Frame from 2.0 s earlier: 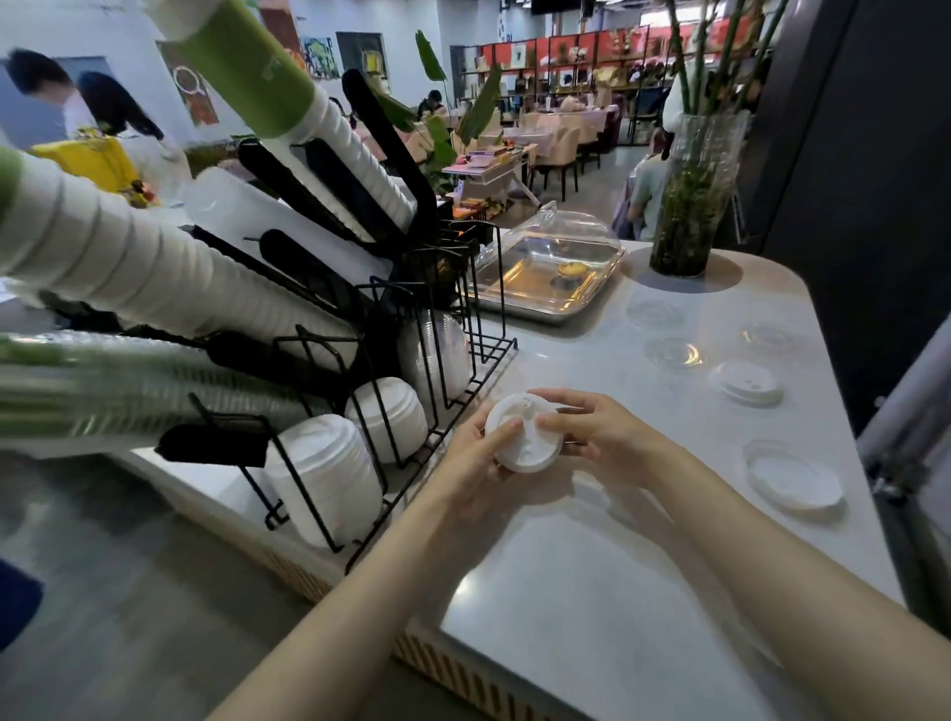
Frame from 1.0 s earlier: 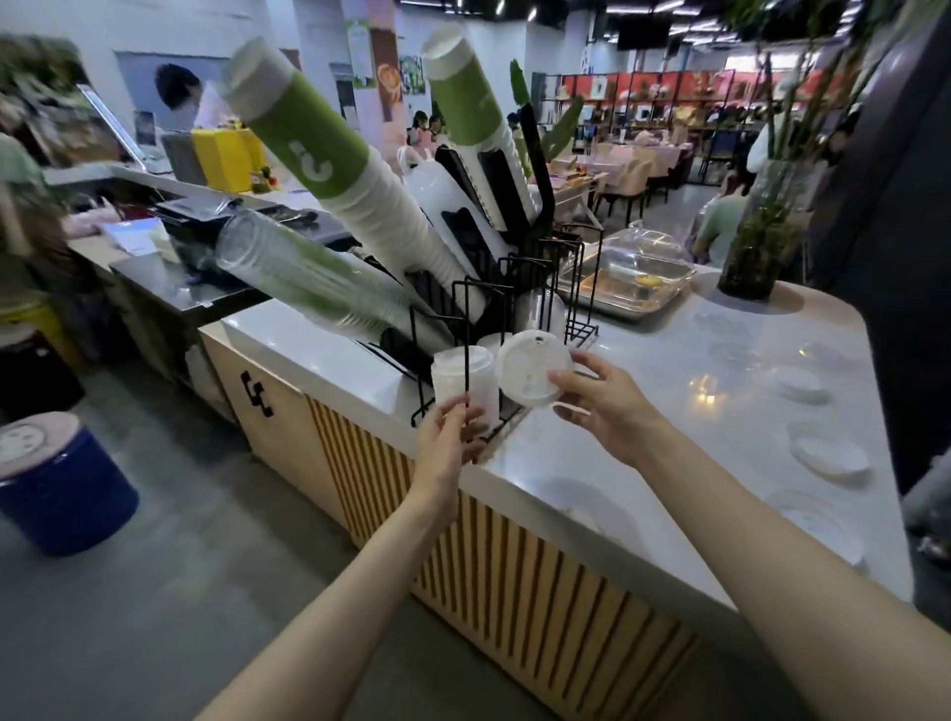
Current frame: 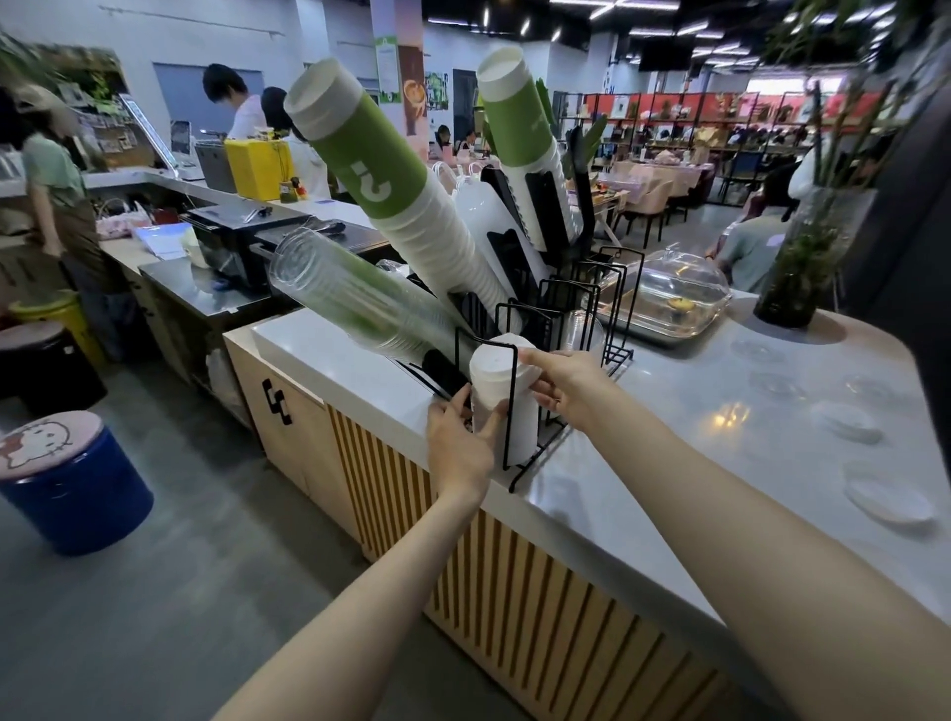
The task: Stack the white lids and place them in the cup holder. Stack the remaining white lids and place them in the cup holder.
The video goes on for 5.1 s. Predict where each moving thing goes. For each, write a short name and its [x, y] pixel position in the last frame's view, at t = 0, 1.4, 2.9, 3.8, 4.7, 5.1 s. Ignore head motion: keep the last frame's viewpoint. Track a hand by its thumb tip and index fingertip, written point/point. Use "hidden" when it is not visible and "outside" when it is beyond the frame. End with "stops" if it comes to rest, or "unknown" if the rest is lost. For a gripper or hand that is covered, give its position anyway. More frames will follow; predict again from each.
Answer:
white cup lid: [889, 583] [889, 583] [889, 583] [889, 583] [889, 583] [863, 537]
left hand: [501, 395]/[463, 378] [499, 395]/[480, 380] [500, 403]/[474, 382] [484, 402]/[507, 420] [711, 478]/[728, 502] [750, 467]/[759, 486]
right hand: [511, 352]/[530, 359] [521, 350]/[539, 387] [516, 389]/[520, 364] [545, 422]/[550, 380] [817, 579]/[901, 532] [807, 539]/[880, 499]

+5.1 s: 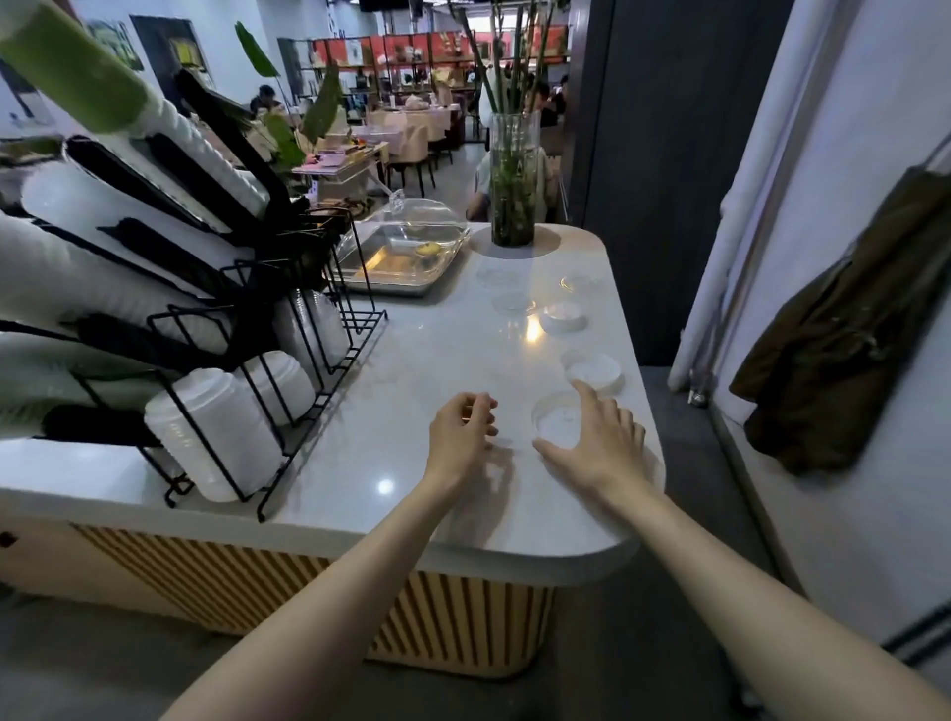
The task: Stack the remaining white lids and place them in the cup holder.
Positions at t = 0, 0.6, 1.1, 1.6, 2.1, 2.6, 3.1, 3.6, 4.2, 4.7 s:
white cup lid: [563, 421] [518, 345] [525, 344] [509, 332] [504, 327] [507, 322] [504, 333] hidden hidden hidden
white cup lid: [591, 370] [591, 370] [586, 368] [566, 361] [529, 332] [519, 325] [511, 324] [506, 334] [507, 335] [497, 323]
white cup lid: [563, 315] [563, 315] [563, 315] [563, 315] [563, 315] [563, 315] [563, 315] [563, 315] [563, 315] [546, 327]
left hand: [481, 395]/[494, 407] [508, 354]/[518, 357] [509, 339]/[516, 339] [498, 322]/[507, 325] [482, 303]/[505, 316] [509, 322]/[495, 316] [487, 330]/[496, 314] [481, 329]/[492, 316] [494, 329]/[503, 316] [498, 320]/[501, 318]
right hand: [534, 438]/[576, 381] [502, 370]/[537, 314] [602, 348]/[581, 338] [582, 347]/[562, 341] [545, 331]/[543, 325] [535, 333]/[539, 317] [522, 332]/[534, 311] [527, 332]/[526, 316] [525, 329]/[530, 322] [525, 306]/[533, 301]

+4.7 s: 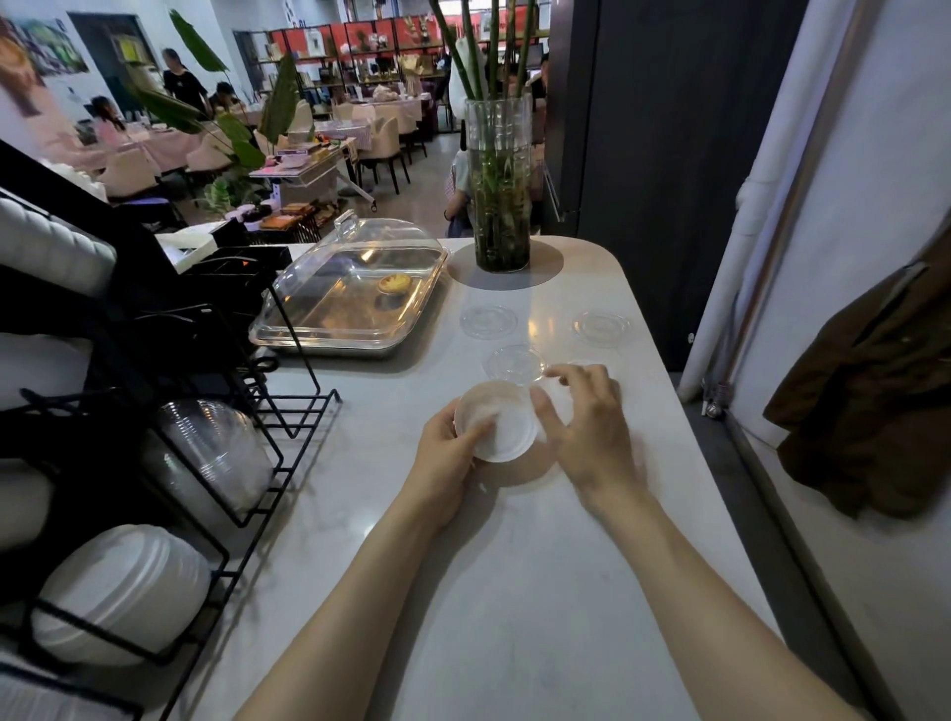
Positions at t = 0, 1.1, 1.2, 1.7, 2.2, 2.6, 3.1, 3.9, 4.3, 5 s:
white cup lid: [496, 421] [481, 416] [475, 416] [480, 415] hidden hidden hidden hidden hidden hidden
white cup lid: [562, 395] [527, 403] [523, 411] [520, 391] [518, 428] [513, 430] [509, 424] [475, 426] [436, 433] [392, 456]
left hand: [498, 415]/[501, 405] [470, 429]/[468, 387] [469, 427]/[465, 390] [465, 425]/[465, 394] [471, 407]/[492, 396] [474, 400]/[506, 403] [475, 397]/[508, 402] [458, 386]/[481, 390] [410, 381]/[442, 389] [343, 437]/[424, 444]
right hand: [537, 391]/[546, 377] [524, 396]/[551, 359] [522, 405]/[543, 370] [546, 409]/[537, 392] [538, 406]/[548, 406] [530, 404]/[543, 404] [531, 406]/[528, 388] [486, 401]/[489, 368] [440, 450]/[422, 446] [405, 464]/[399, 439]

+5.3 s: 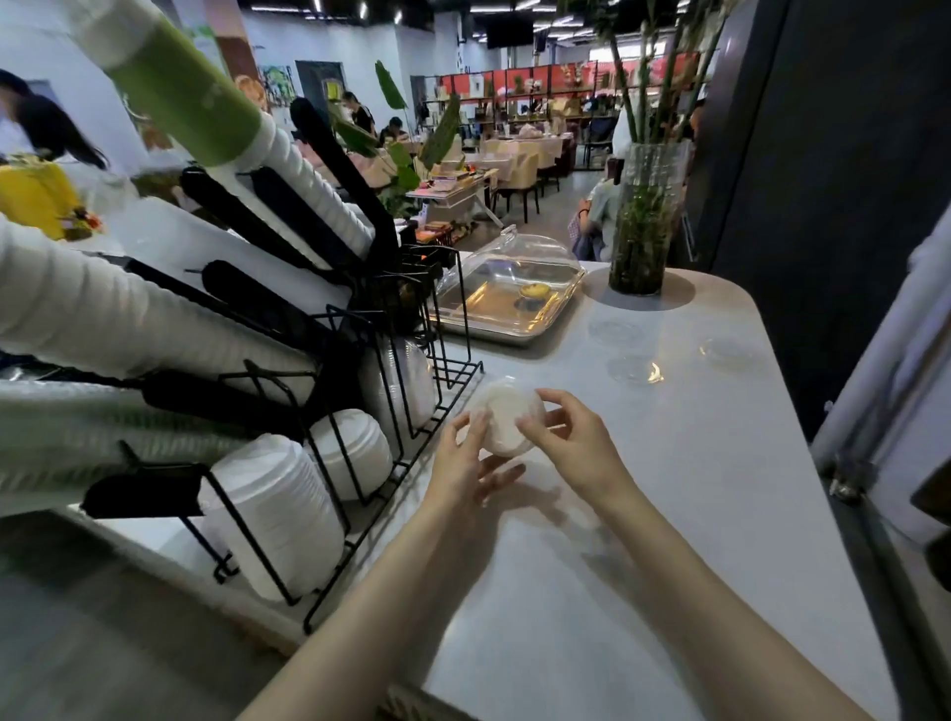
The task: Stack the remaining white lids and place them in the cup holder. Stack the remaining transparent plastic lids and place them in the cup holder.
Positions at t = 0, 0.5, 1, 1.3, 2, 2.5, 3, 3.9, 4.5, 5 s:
white cup lid: [504, 416] [409, 399] [341, 407] [336, 420] [328, 430] [329, 430] stops
left hand: [491, 410]/[487, 414] [425, 467]/[439, 476] [409, 557]/[419, 559] [399, 568]/[414, 570] [396, 569]/[412, 566] [398, 563]/[414, 560] [397, 550]/[414, 547] [481, 482]/[496, 484] [570, 406]/[583, 405] [583, 370]/[593, 368]
right hand: [521, 414]/[528, 395] [422, 407]/[436, 376] [348, 406]/[381, 391] [339, 405]/[370, 412] [338, 398]/[346, 409] [345, 417]/[340, 424] [347, 415]/[338, 406] [526, 414]/[513, 416] [649, 401]/[636, 399] [627, 385]/[659, 353]

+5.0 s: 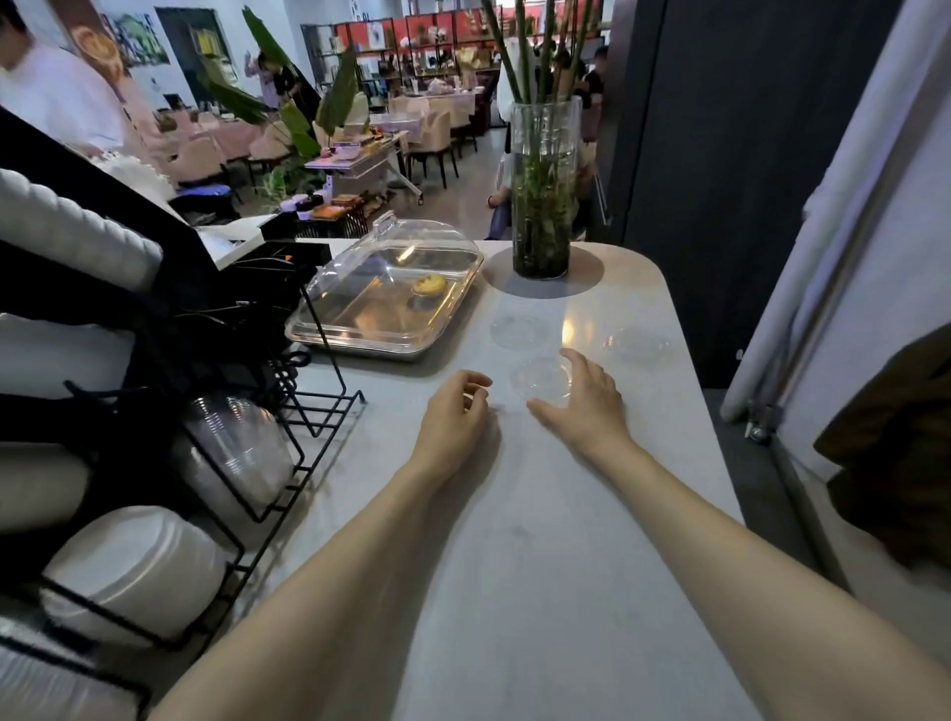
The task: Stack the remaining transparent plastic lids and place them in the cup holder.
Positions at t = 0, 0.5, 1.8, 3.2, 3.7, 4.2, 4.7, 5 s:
transparent plastic lid: [541, 378] [517, 392] [484, 401] [486, 400] [496, 407] hidden hidden hidden
transparent plastic lid: [520, 332] [520, 332] [507, 332] [555, 344] [520, 388] [494, 402] stops
left hand: [477, 392]/[488, 386] [482, 374]/[477, 372] [436, 381]/[451, 373] [437, 381]/[447, 374] [453, 381]/[461, 371] [467, 380]/[462, 368] stops
right hand: [530, 401]/[564, 356] [504, 398]/[539, 336] [499, 348]/[531, 307] [544, 346]/[542, 350] [511, 389]/[534, 379] [499, 393]/[509, 369] [575, 358]/[583, 336] [607, 359]/[639, 332]

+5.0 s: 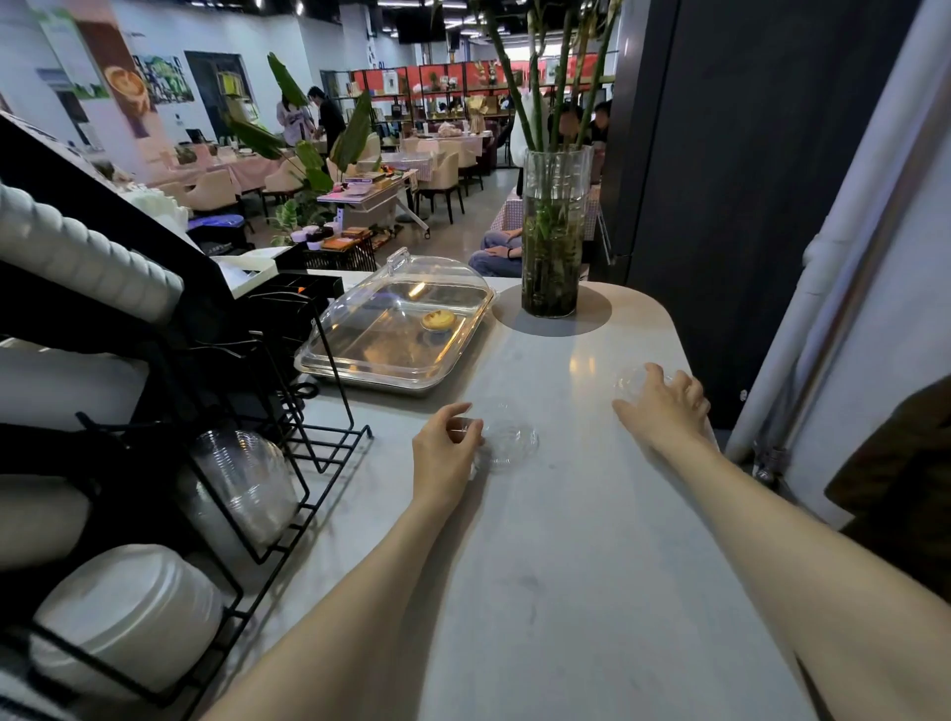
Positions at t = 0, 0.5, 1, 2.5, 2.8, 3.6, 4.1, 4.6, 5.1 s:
transparent plastic lid: [642, 385] [632, 384] [596, 362] [504, 430] [503, 434] [488, 449] [453, 448] [376, 428] [306, 408]
left hand: [476, 422]/[470, 405] [476, 422]/[470, 405] [475, 422]/[469, 406] [465, 418]/[474, 407] [498, 436]/[482, 409] [464, 451]/[472, 442] [417, 462]/[421, 418] [358, 501]/[354, 467] [343, 543]/[358, 526]
right hand: [619, 401]/[650, 375] [604, 398]/[650, 366] [597, 356]/[599, 375] [518, 422]/[522, 420] [517, 425]/[524, 426] [502, 435]/[504, 435] [475, 445]/[479, 426] [402, 428]/[411, 407] [336, 416]/[344, 399]

